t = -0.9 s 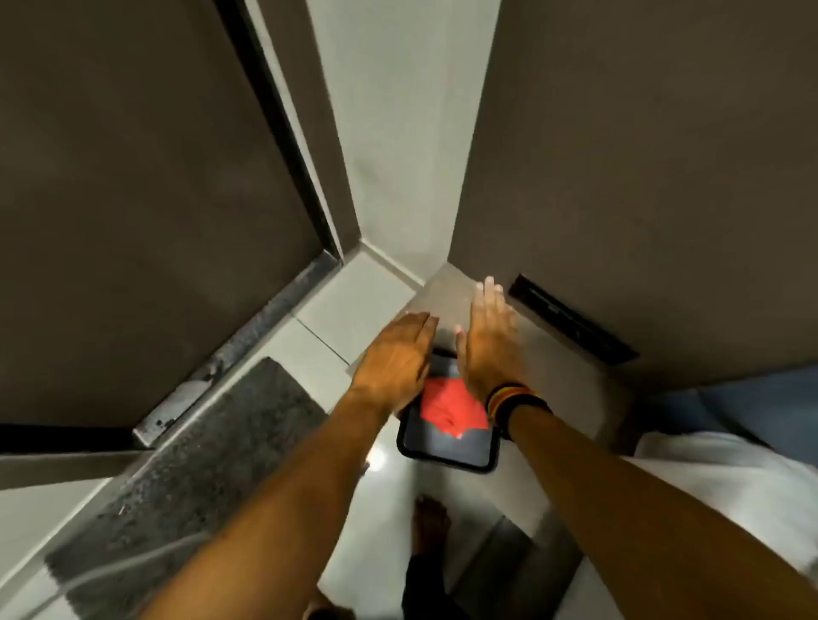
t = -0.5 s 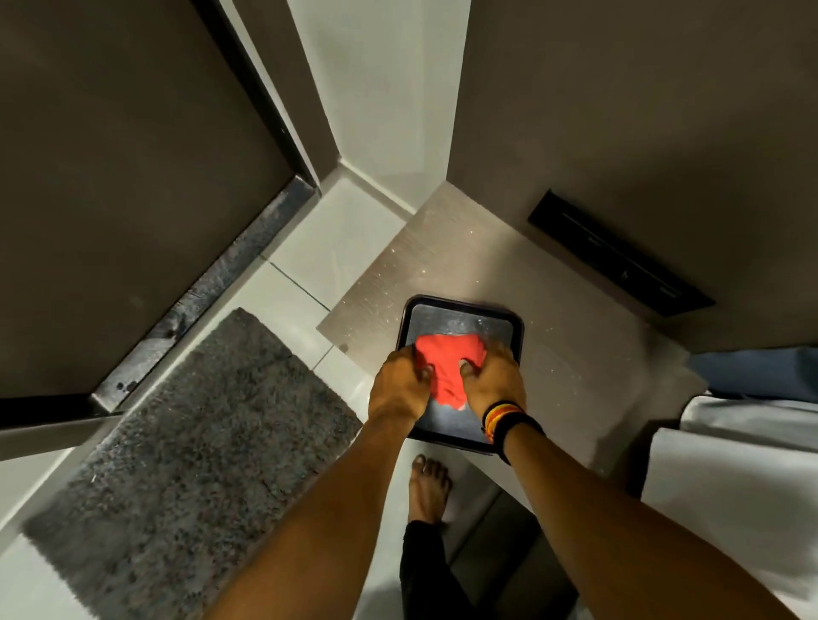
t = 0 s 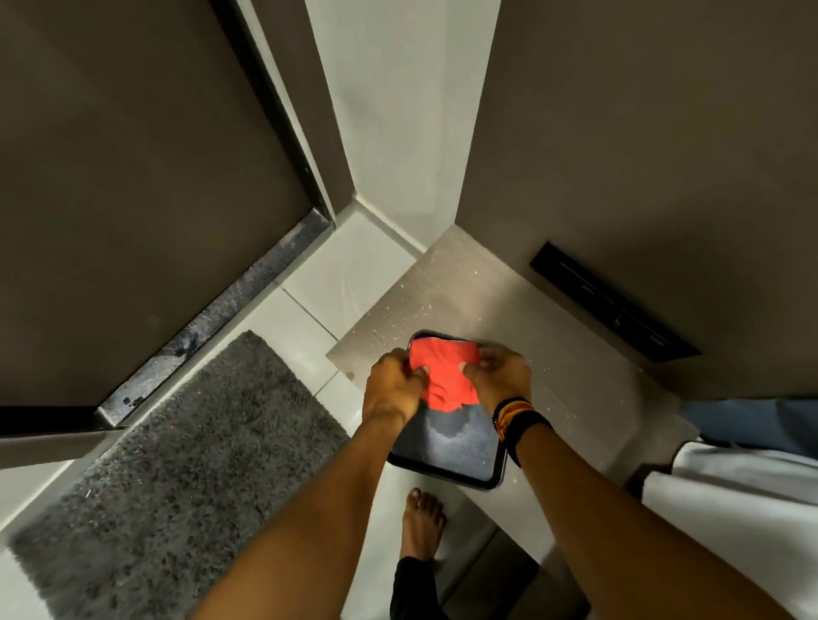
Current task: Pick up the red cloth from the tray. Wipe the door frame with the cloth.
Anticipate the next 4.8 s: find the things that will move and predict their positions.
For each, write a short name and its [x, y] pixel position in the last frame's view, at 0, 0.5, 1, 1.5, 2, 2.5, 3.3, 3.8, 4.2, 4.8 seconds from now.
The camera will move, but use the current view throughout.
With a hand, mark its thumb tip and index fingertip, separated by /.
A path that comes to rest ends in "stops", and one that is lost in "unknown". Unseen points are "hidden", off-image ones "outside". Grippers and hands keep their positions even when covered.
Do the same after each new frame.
left hand: [425, 368]/[419, 369] outside unknown
right hand: [462, 368]/[468, 358] outside unknown

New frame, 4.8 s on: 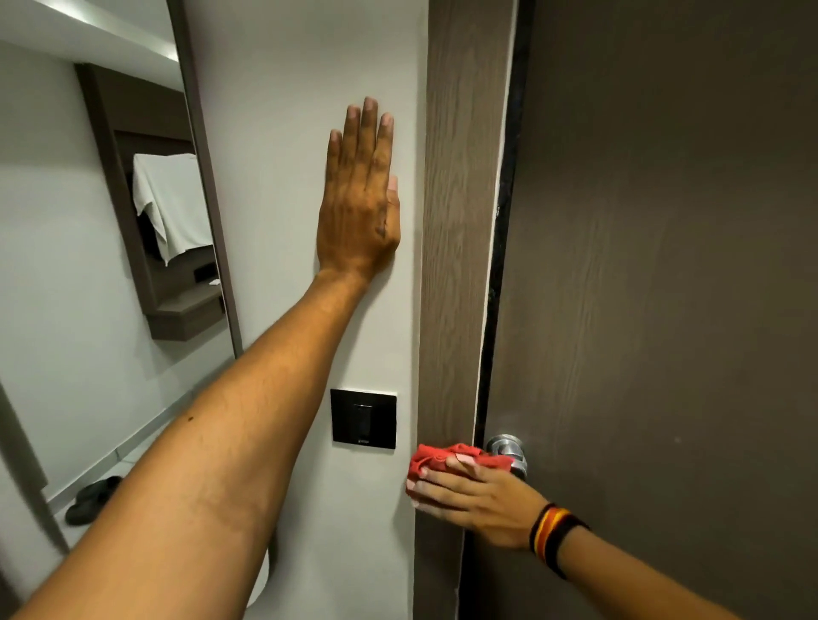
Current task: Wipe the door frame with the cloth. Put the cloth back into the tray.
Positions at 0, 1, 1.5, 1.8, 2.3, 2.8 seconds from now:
red cloth: [454, 465] [497, 18] [481, 179] [561, 261] outside hidden
left hand: [383, 174]/[375, 115] [369, 121]/[366, 81] [462, 169]/[443, 156] [565, 213]/[561, 196] outside unknown
right hand: [470, 500]/[416, 490] [452, 92]/outside [498, 217]/[519, 116] [592, 258]/[607, 221] outside unknown

